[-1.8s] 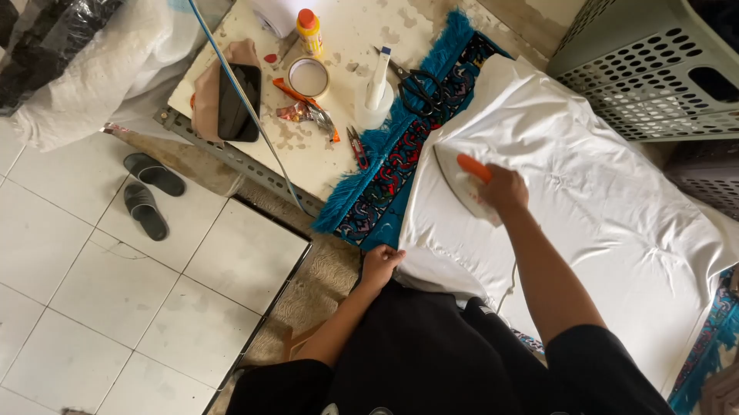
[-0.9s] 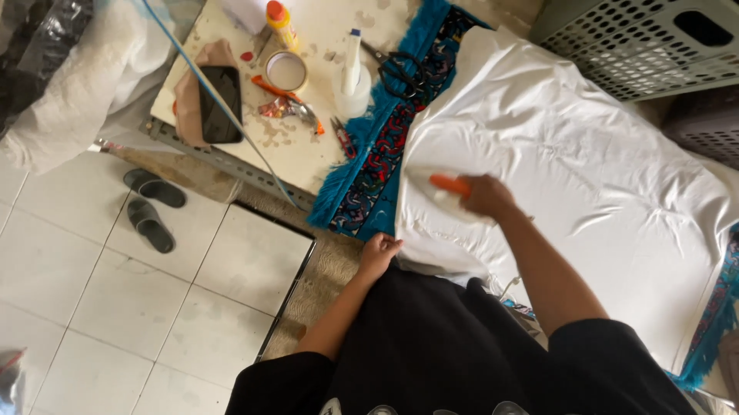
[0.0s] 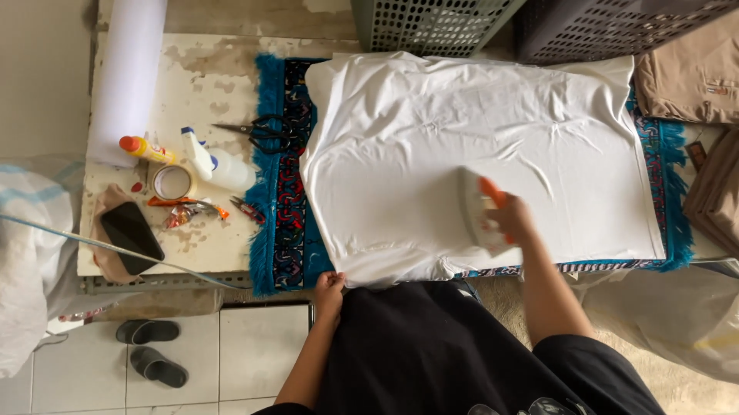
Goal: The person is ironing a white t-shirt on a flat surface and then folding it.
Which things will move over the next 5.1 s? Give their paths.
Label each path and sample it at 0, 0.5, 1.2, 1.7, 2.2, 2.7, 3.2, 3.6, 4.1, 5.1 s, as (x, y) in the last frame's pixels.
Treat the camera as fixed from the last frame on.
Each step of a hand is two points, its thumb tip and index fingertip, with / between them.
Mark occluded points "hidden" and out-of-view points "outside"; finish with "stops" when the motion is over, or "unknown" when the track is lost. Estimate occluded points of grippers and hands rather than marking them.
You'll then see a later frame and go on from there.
white and orange iron: (486, 210) (410, 182) (628, 219) (445, 248) (577, 252) (350, 247) (257, 275) (206, 249) (210, 258) (217, 257)
white t-shirt: (473, 161) (473, 168) (472, 167) (473, 166) (476, 162) (485, 169) (485, 169) (485, 169) (485, 169) (497, 170)
left hand: (343, 272)/(340, 274) (338, 275)/(335, 276) (364, 274)/(354, 277) (357, 285)/(352, 292) (351, 288)/(349, 295) (361, 285)/(346, 275) (274, 289)/(262, 282) (229, 263)/(214, 259) (239, 270)/(202, 274) (347, 300)/(348, 303)
right hand: (487, 213)/(495, 200) (414, 188)/(416, 174) (635, 225)/(638, 213) (451, 264)/(448, 248) (582, 244)/(597, 243) (364, 288)/(357, 260) (332, 340)/(318, 304) (451, 303)/(446, 297) (500, 306)/(499, 299) (652, 248)/(666, 247)

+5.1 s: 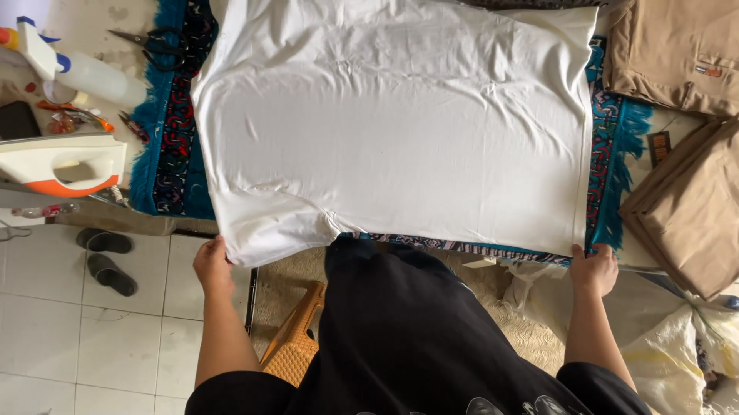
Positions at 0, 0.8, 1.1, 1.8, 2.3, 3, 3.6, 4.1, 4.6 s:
white t-shirt: (398, 124) (402, 119) (398, 114) (398, 110) (394, 79) (403, 65) (401, 73) (396, 75) (388, 83)
left hand: (221, 238)/(223, 241) (223, 247)/(223, 245) (221, 239)/(221, 239) (209, 227)/(217, 226) (186, 119)/(191, 118) (197, 63)/(200, 61) (204, 131)/(201, 133) (210, 156)/(207, 139) (182, 162)/(189, 152)
right hand: (577, 245)/(595, 247) (591, 246)/(602, 251) (575, 244)/(584, 244) (588, 241)/(583, 247) (611, 147)/(613, 139) (604, 119)/(611, 106) (586, 173)/(596, 173) (586, 172)/(597, 184) (609, 192)/(607, 193)

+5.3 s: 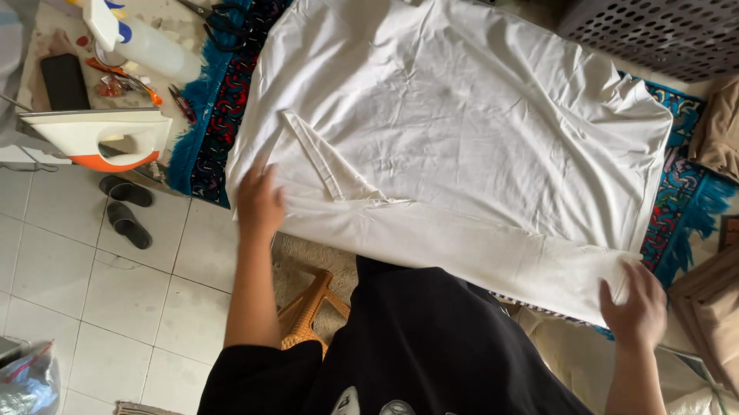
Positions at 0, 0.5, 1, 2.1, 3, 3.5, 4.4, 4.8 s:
white t-shirt: (450, 156) (446, 152) (447, 145) (437, 126) (408, 101) (390, 97) (452, 138) (451, 149)
left hand: (278, 189)/(274, 165) (308, 161)/(315, 154) (337, 117)/(340, 88) (244, 193)/(241, 195) (235, 176)/(221, 174) (227, 181)/(222, 189) (274, 181)/(264, 151) (427, 240)/(439, 219)
right hand: (604, 283)/(626, 263) (586, 258)/(588, 247) (604, 222)/(626, 202) (353, 147)/(355, 121) (376, 57)/(380, 66) (327, 70)/(337, 30) (573, 267)/(598, 258) (552, 225)/(572, 201)

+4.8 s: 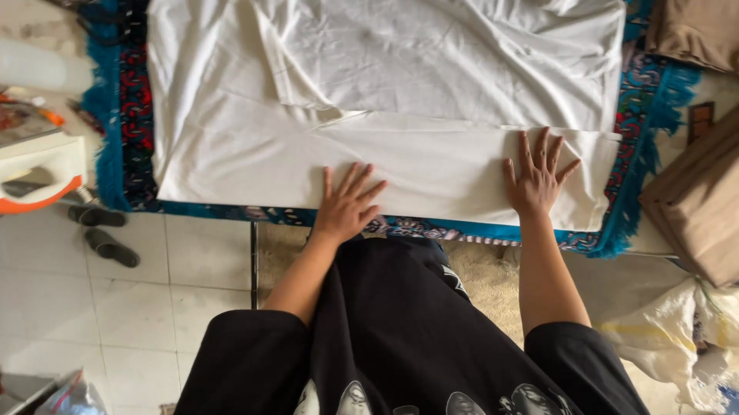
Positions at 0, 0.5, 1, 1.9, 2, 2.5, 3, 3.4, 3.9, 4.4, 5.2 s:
white t-shirt: (387, 104) (392, 96) (389, 91) (412, 90) (409, 91) (398, 90) (396, 92) (396, 92) (408, 94) (398, 88) (394, 98)
left hand: (380, 208)/(387, 183) (386, 180)/(384, 154) (393, 129)/(390, 118) (288, 146)/(253, 128) (261, 140)/(229, 129) (193, 162)/(166, 155) (389, 195)/(391, 167) (286, 188)/(261, 163) (184, 193)/(154, 195) (148, 180)/(160, 178) (165, 184)/(148, 181)
right hand: (507, 162)/(524, 131) (608, 192)/(620, 183) (609, 131)/(613, 133) (571, 179)/(595, 155) (571, 178)/(595, 154) (553, 179)/(577, 153) (415, 207)/(414, 179) (567, 220)/(588, 196) (554, 220)/(590, 199) (511, 198)/(546, 187) (503, 203)/(540, 189)

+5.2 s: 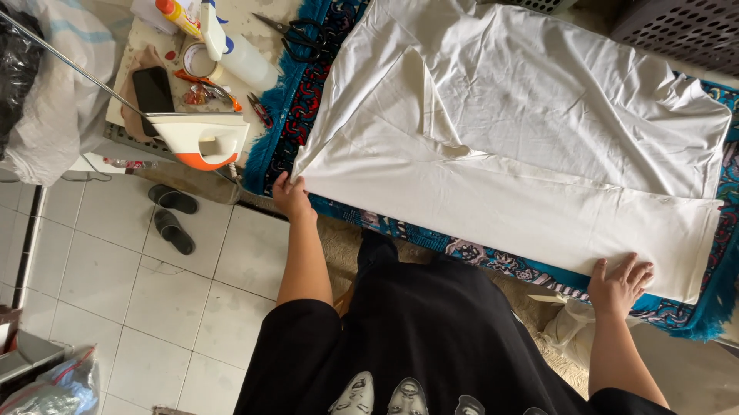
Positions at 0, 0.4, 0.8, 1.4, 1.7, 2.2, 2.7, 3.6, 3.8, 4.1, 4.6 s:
white spray bottle with blue nozzle: (242, 60) (242, 60) (246, 64) (437, 212) (506, 278) (589, 330) (626, 344) (556, 327) (522, 314) (461, 285) (375, 251)
left hand: (300, 179)/(287, 173) (264, 103)/(226, 95) (229, 47)/(218, 47) (451, 229)/(434, 238) (512, 284)/(491, 273) (486, 265)/(493, 241) (482, 273)/(501, 244) (413, 228)/(389, 202) (361, 213)/(342, 195) (315, 203)/(298, 188) (300, 189)/(291, 189)
right hand: (604, 259)/(638, 254) (573, 281)/(601, 273) (513, 281)/(530, 270) (430, 238)/(459, 192) (491, 278)/(518, 258) (603, 310)/(612, 304) (638, 323)/(650, 322) (549, 325)/(557, 314) (515, 314)/(527, 302) (450, 286)/(458, 275) (360, 256)/(367, 241)

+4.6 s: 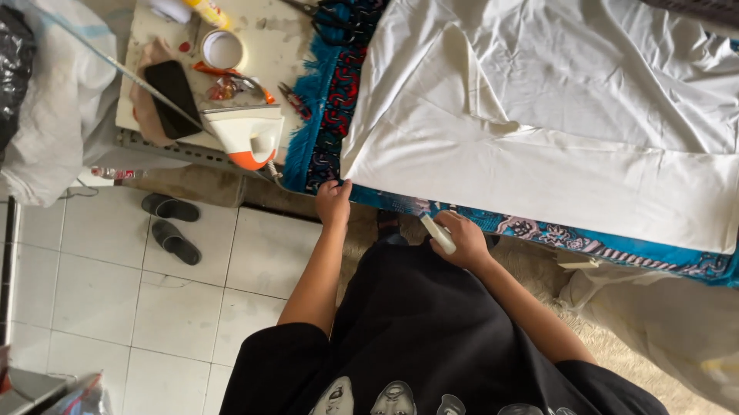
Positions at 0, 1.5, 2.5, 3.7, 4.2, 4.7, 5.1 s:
white and orange iron: (246, 136) (253, 131) (410, 186) (525, 165) (527, 157) (526, 182) (535, 182)
white spray bottle with blue nozzle: (440, 235) (331, 76) (329, 67) stops
left hand: (349, 180)/(336, 181) (260, 159)/(247, 155) (429, 204)/(411, 205) (499, 147)/(512, 123) (495, 145)/(511, 122) (492, 187)/(498, 161) (492, 187)/(498, 158)
right hand: (430, 242)/(435, 226) (308, 74)/(325, 32) (442, 244)/(450, 220) (530, 174)/(550, 152) (529, 167)/(554, 144) (530, 193)/(552, 171) (538, 195)/(559, 173)

